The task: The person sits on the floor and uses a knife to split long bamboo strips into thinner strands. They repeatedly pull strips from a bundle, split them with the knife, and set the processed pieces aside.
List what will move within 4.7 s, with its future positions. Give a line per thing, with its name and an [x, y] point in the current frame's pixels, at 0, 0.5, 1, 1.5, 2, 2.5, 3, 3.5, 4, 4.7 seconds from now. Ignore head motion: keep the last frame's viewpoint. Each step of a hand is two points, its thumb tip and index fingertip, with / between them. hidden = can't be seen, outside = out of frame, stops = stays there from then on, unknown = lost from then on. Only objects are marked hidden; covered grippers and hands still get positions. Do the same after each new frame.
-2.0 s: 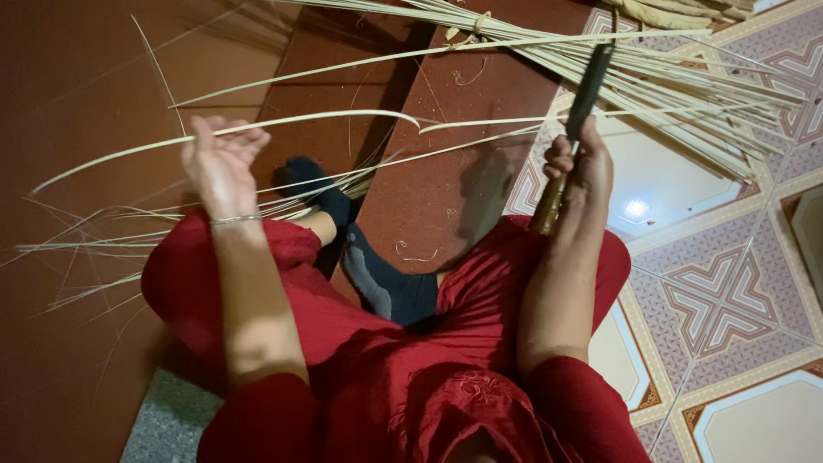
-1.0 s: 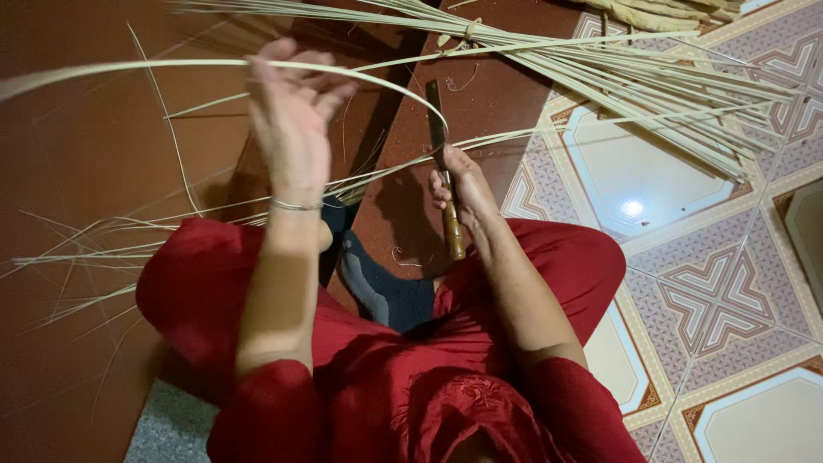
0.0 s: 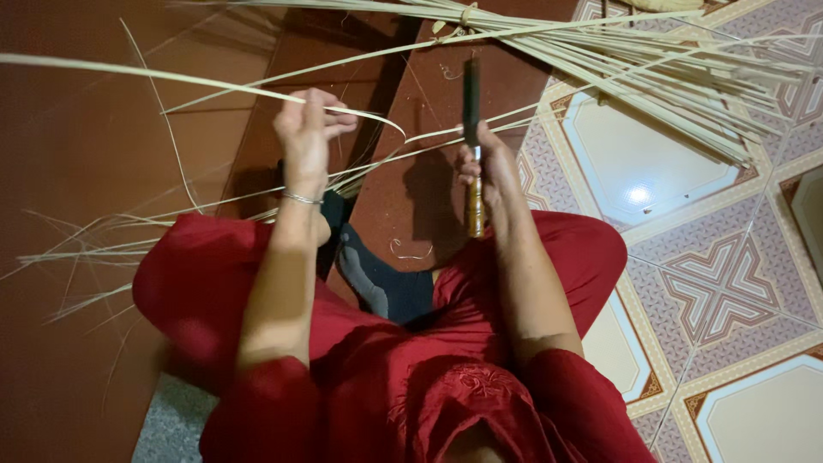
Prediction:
knife with wooden handle: [473, 145] [542, 136] [439, 161] [429, 168] [467, 152] [494, 147] [502, 138] [443, 162] [449, 161] [423, 166]
long bamboo strip: [396, 127] [406, 127] [414, 114] [399, 118] [430, 121] [425, 129] [417, 125] [427, 116] [415, 127] [397, 121]
left hand: [312, 91]/[328, 98] [213, 120]/[234, 124] [254, 102]/[278, 104] [399, 120]/[376, 86] [353, 109]/[375, 112] [296, 135]/[317, 137] [273, 137]/[293, 138] [292, 117]/[315, 119] [239, 125]/[264, 127] [274, 88]/[302, 96]
right hand: [485, 120]/[463, 130] [566, 111]/[544, 125] [445, 137]/[430, 148] [428, 149]/[417, 140] [471, 131]/[457, 128] [505, 122]/[495, 133] [516, 117]/[501, 121] [444, 142]/[429, 135] [453, 140]/[439, 139] [422, 146]/[408, 133]

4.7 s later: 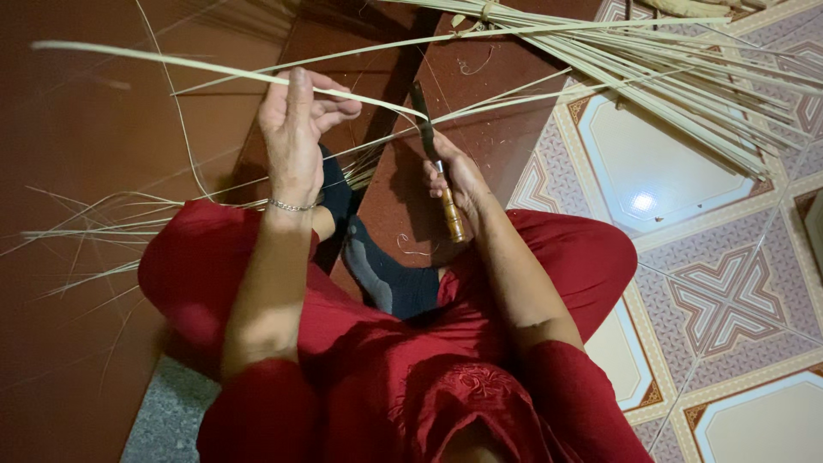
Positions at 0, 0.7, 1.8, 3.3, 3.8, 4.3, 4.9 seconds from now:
knife with wooden handle: [436, 161] [430, 152] [451, 358] [556, 146] [558, 130] [453, 190] [458, 169]
long bamboo strip: [414, 113] [463, 117] [570, 345] [408, 199] [385, 178] [426, 185] [427, 170]
left hand: [294, 72]/[321, 83] [587, 127]/[590, 115] [389, 318]/[380, 300] [340, 203]/[310, 215] [375, 180]/[345, 192] [412, 187]/[376, 188] [367, 173]/[359, 173]
right hand: [436, 140]/[422, 126] [453, 134]/[436, 136] [479, 351]/[437, 369] [578, 173]/[525, 135] [574, 138]/[517, 98] [476, 201]/[414, 177] [484, 172]/[435, 165]

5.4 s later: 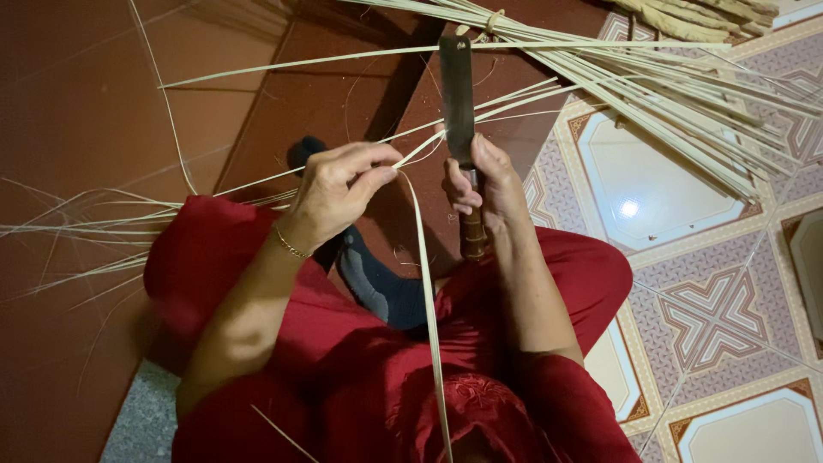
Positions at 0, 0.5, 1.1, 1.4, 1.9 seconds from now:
knife with wooden handle: [463, 148] [497, 132] [437, 157] [460, 155] [561, 134]
long bamboo strip: [406, 163] [390, 183] [425, 135] [433, 92] [401, 71]
left hand: [393, 169]/[395, 157] [376, 169]/[369, 172] [363, 142]/[369, 150] [323, 132]/[326, 125] [199, 138]/[204, 130]
right hand: [480, 140]/[442, 132] [510, 113]/[477, 104] [452, 152]/[419, 136] [476, 152]/[446, 130] [589, 121]/[547, 105]

